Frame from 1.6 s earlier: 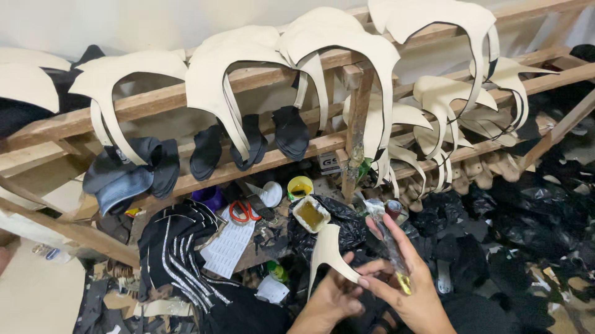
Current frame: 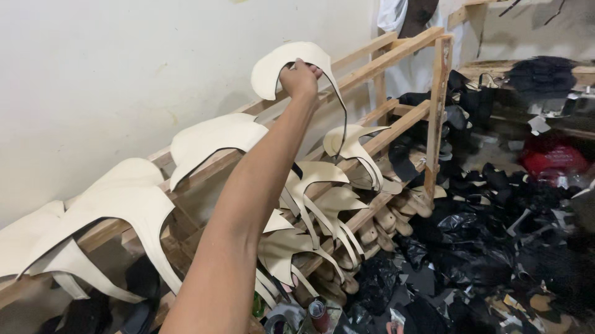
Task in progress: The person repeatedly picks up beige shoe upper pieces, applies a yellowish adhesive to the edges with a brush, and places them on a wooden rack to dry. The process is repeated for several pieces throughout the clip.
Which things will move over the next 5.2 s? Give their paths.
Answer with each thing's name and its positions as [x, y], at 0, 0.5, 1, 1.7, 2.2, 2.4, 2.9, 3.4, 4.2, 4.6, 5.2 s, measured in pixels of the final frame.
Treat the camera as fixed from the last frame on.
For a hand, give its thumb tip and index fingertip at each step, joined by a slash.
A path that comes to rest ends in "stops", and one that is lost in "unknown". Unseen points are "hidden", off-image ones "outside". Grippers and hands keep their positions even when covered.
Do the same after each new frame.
beige shoe upper piece: [286, 56] [308, 81] [274, 93] hidden hidden hidden hidden hidden hidden hidden hidden
left hand: [296, 53]/[299, 55] [301, 65]/[299, 65] unknown

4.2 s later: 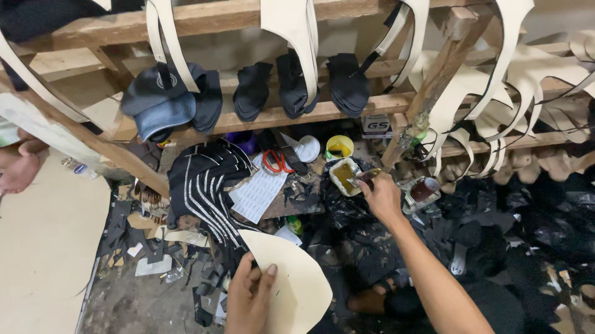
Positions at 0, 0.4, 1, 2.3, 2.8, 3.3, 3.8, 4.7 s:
glue brush with yellow-tipped handle: [366, 175] [362, 170] [400, 190] [390, 211] [380, 224] [376, 224] [407, 210] [379, 227]
beige shoe upper piece: [294, 281] [290, 284] [329, 273] [333, 279] [330, 270] [330, 271] [317, 239] [326, 254]
left hand: [271, 267]/[272, 255] [270, 265]/[273, 253] [325, 240]/[327, 211] [333, 247]/[335, 214] [325, 239]/[325, 209] [323, 240]/[322, 207] [296, 218]/[280, 191] [318, 237]/[326, 234]
right hand: [358, 182]/[363, 177] [353, 179]/[364, 177] [374, 200]/[371, 192] [369, 218]/[367, 209] [367, 229]/[366, 221] [359, 225]/[360, 216] [376, 217]/[374, 201] [358, 231]/[356, 215]

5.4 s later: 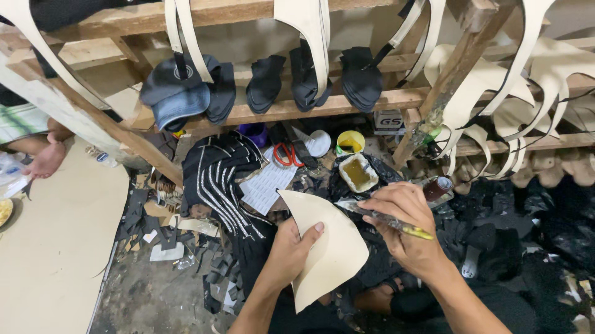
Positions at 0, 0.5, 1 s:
glue brush with yellow-tipped handle: [385, 219] [390, 168] [376, 166]
beige shoe upper piece: [329, 244] [291, 234] [296, 243]
left hand: [320, 225]/[326, 221] [288, 235]/[290, 218] [295, 246]/[293, 235]
right hand: [365, 219]/[364, 205] [379, 174]/[379, 168] [368, 177]/[373, 176]

